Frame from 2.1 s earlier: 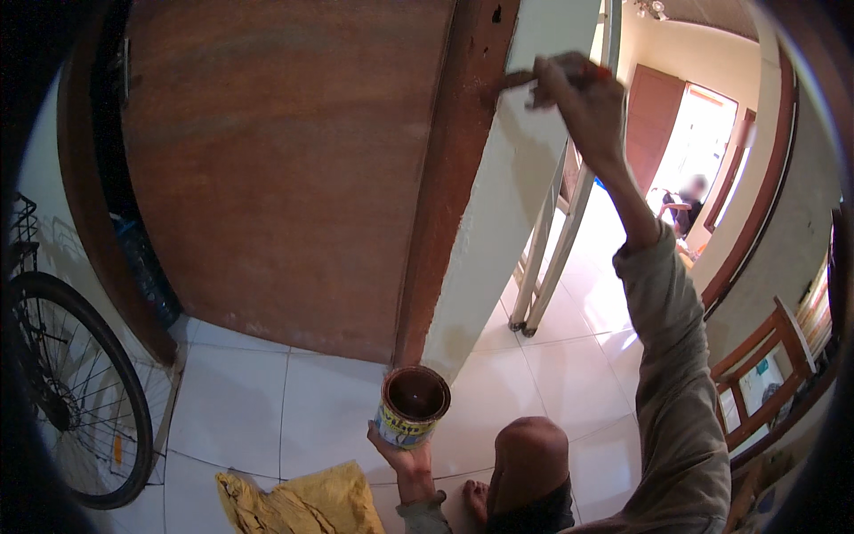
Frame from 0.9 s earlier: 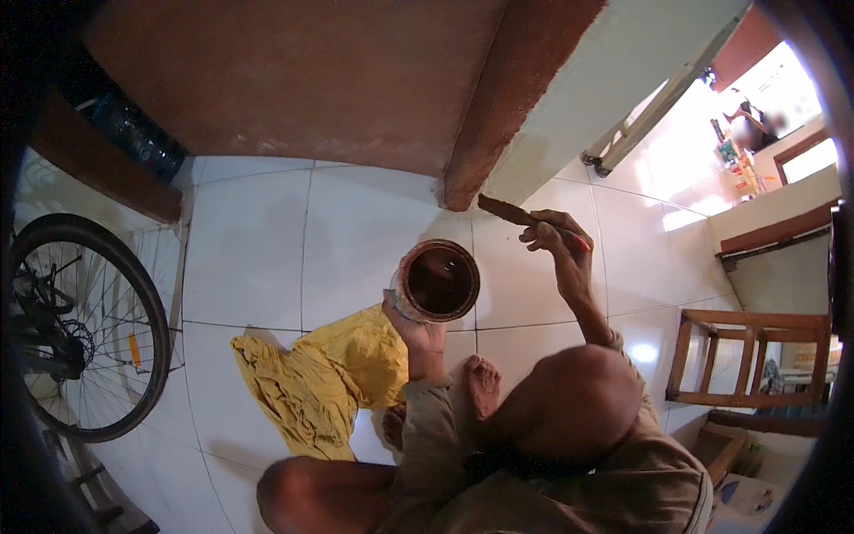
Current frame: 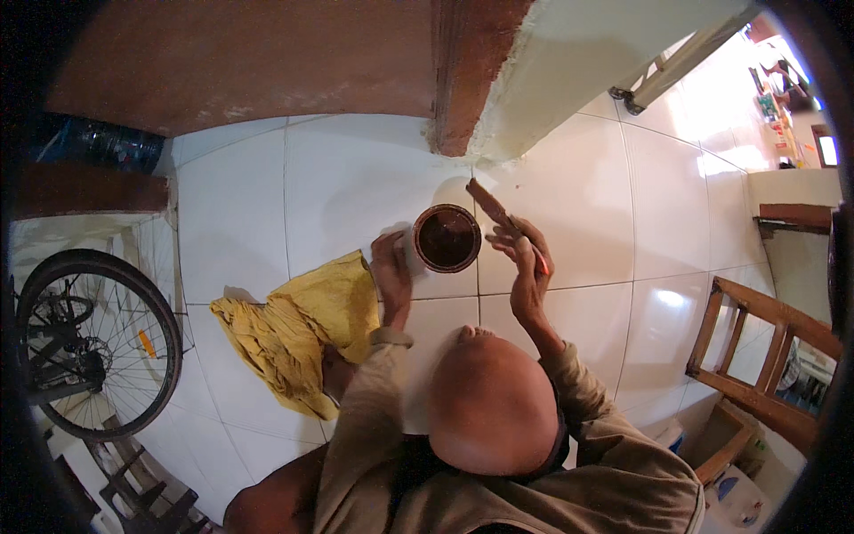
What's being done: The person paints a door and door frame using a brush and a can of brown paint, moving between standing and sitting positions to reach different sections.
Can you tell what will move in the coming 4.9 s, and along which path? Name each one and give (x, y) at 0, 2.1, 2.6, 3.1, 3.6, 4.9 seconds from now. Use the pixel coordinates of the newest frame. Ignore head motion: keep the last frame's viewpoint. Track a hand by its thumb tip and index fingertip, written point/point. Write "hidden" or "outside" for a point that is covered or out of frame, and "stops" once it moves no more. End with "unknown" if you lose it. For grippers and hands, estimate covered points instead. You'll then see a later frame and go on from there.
can of brown paint: (444, 239) (448, 238) (458, 295) stops
paintbrush with orange-tipped handle: (506, 223) (491, 248) (494, 255) (501, 270) (517, 207) (491, 158)
left hand: (399, 240)/(398, 232) (452, 281)/(427, 216) (414, 258)/(429, 218) (431, 230)/(446, 228) (401, 267)/(415, 268) (350, 333)/(346, 333)
right hand: (520, 238)/(516, 218) (505, 247)/(506, 243) (524, 250)/(519, 253) (537, 262)/(525, 265) (553, 223)/(538, 208) (506, 179)/(494, 161)

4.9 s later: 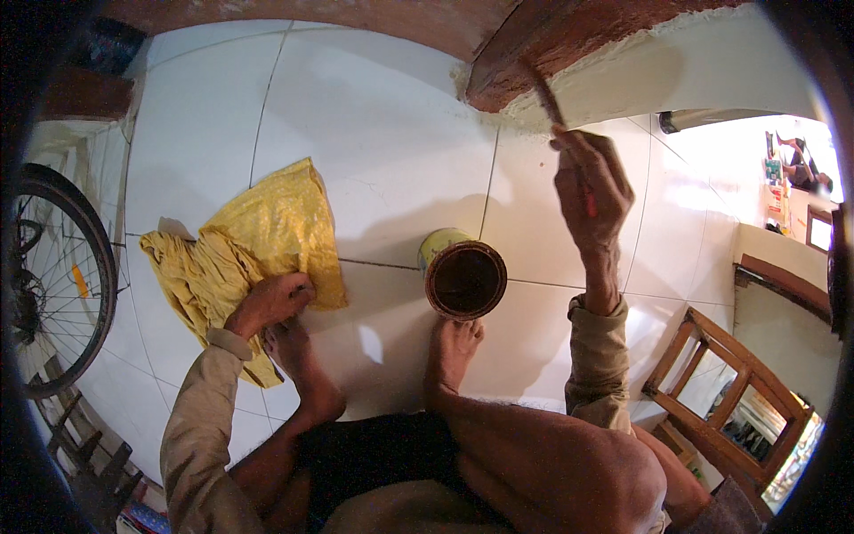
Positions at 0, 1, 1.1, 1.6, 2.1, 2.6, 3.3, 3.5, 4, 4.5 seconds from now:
paintbrush with orange-tipped handle: (559, 124) (553, 99) (560, 92) (565, 92) (612, 84) hidden (508, 117) (512, 118) (487, 128) (482, 124)
right hand: (566, 155)/(566, 129) (541, 120)/(558, 92) (547, 113)/(562, 80) (565, 117)/(569, 89) (601, 99)/(621, 82) unknown

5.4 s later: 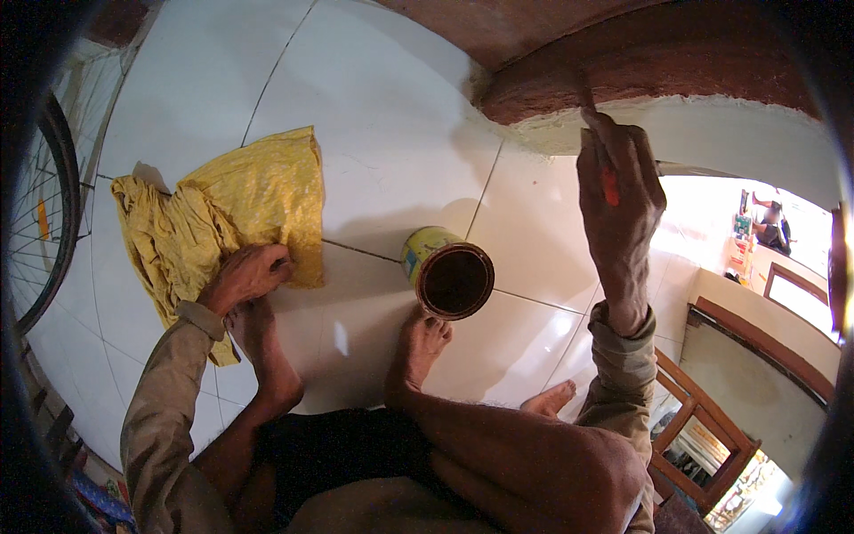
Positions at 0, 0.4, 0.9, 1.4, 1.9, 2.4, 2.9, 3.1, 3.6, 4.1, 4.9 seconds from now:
paintbrush with orange-tipped handle: (594, 127) (728, 149) (523, 171) (504, 165) (543, 152) (620, 154) (722, 168) (757, 190) (661, 156) (737, 162) (581, 193)
left hand: (289, 270)/(279, 265) (287, 268)/(280, 260) (282, 270)/(276, 262) (280, 268)/(274, 262) (281, 269)/(271, 266) (283, 265)/(275, 261) (281, 265)/(276, 258) (281, 266)/(277, 260) (287, 264)/(279, 258) (290, 263)/(283, 257) (394, 289)/(401, 250)
right hand: (587, 141)/(589, 112) (713, 179)/(724, 151) (560, 201)/(537, 180) (503, 180)/(492, 177) (538, 157)/(526, 166) (627, 163)/(591, 143) (729, 187)/(689, 139) (766, 213)/(733, 149) (676, 191)/(632, 166) (738, 204)/(722, 167) (579, 231)/(578, 216)

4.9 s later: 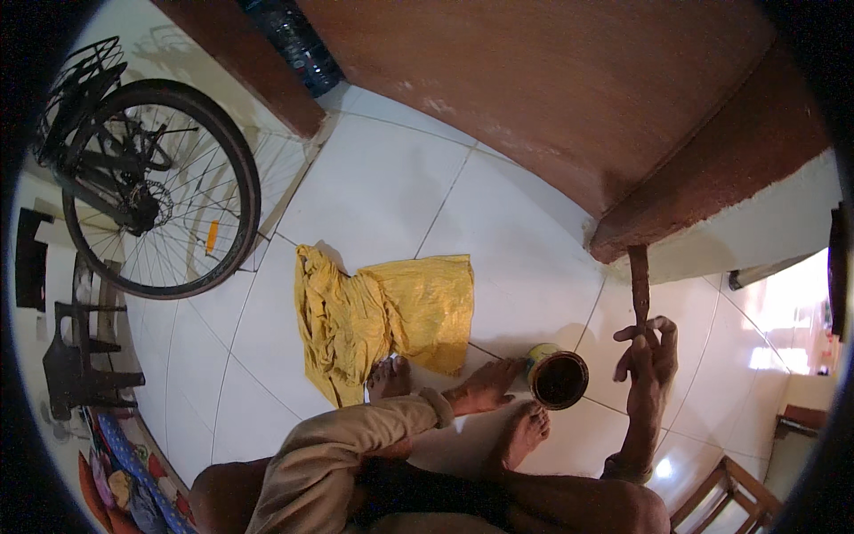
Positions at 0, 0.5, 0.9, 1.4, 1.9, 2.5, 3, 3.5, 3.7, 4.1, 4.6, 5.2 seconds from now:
can of brown paint: (555, 376) (559, 378) (554, 368) (472, 236) (338, 202) (346, 191) stops
paintbrush with orange-tipped handle: (640, 307) (606, 342) (601, 333) (559, 210) (449, 156) (391, 153) (285, 37) outside outside outside outside outside
left hand: (508, 392)/(519, 361) (536, 396)/(535, 345) (541, 392)/(533, 330) (491, 280)/(477, 211) (407, 238)/(384, 188) (388, 245)/(362, 212) (382, 298)/(354, 248) (389, 296)/(357, 246) stops
right hand: (638, 334)/(640, 324) (603, 358)/(599, 352) (594, 351)/(594, 347) (553, 217)/(553, 218) (438, 172)/(444, 172) (390, 163)/(395, 166) (292, 49)/(288, 42) outside outside outside outside outside

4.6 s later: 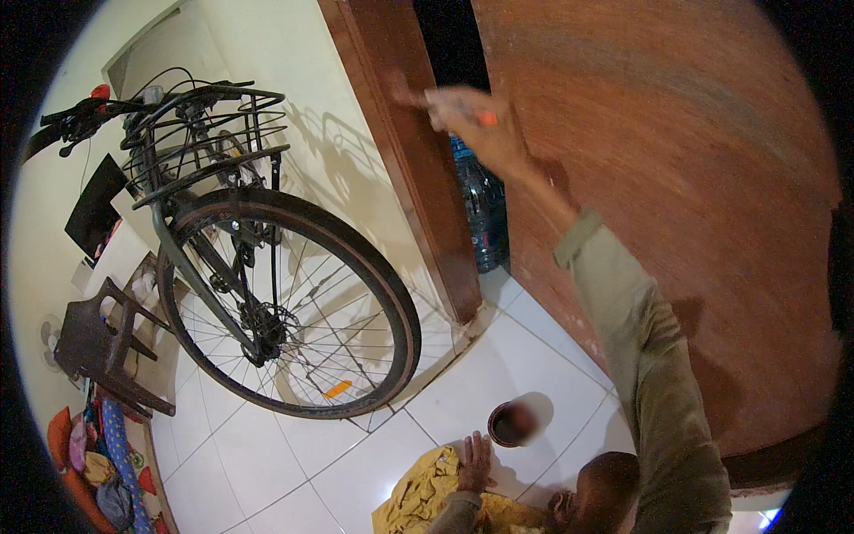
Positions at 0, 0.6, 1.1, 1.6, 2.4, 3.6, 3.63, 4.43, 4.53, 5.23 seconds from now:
paintbrush with orange-tipped handle: (440, 104) (446, 67) (454, 8) (453, 1) outside (462, 58) (451, 35) outside outside (456, 115)
right hand: (442, 103)/(433, 96) (444, 65)/(436, 73) (457, 9)/(442, 5) outside/(433, 1) outside (450, 37)/(446, 58) (438, 19)/(438, 42) outside/(403, 1) outside (462, 111)/(446, 111)

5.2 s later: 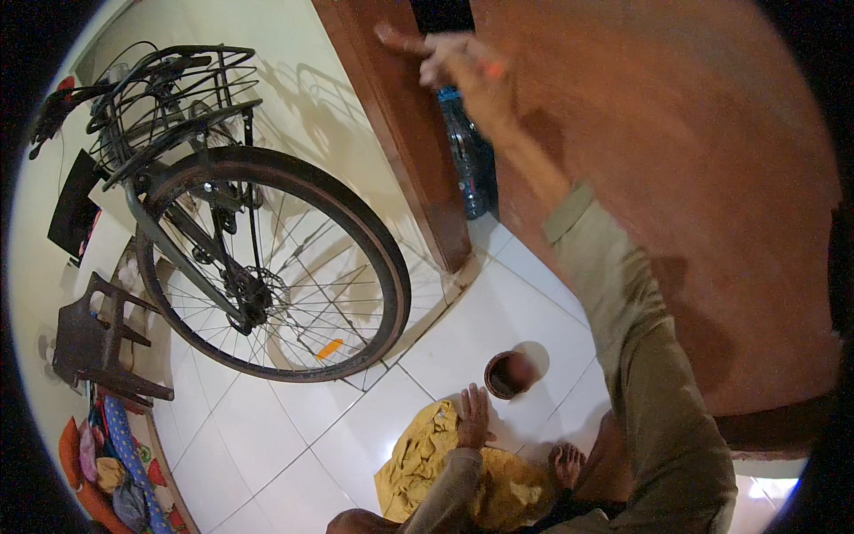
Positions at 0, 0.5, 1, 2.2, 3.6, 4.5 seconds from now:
paintbrush with orange-tipped handle: (438, 52) (445, 125) (458, 177) (515, 363) (541, 362) (474, 151)
right hand: (444, 47)/(427, 48) (436, 115)/(431, 126) (458, 168)/(449, 172) (519, 366)/(518, 360) (563, 348)/(556, 356) (475, 149)/(467, 143)

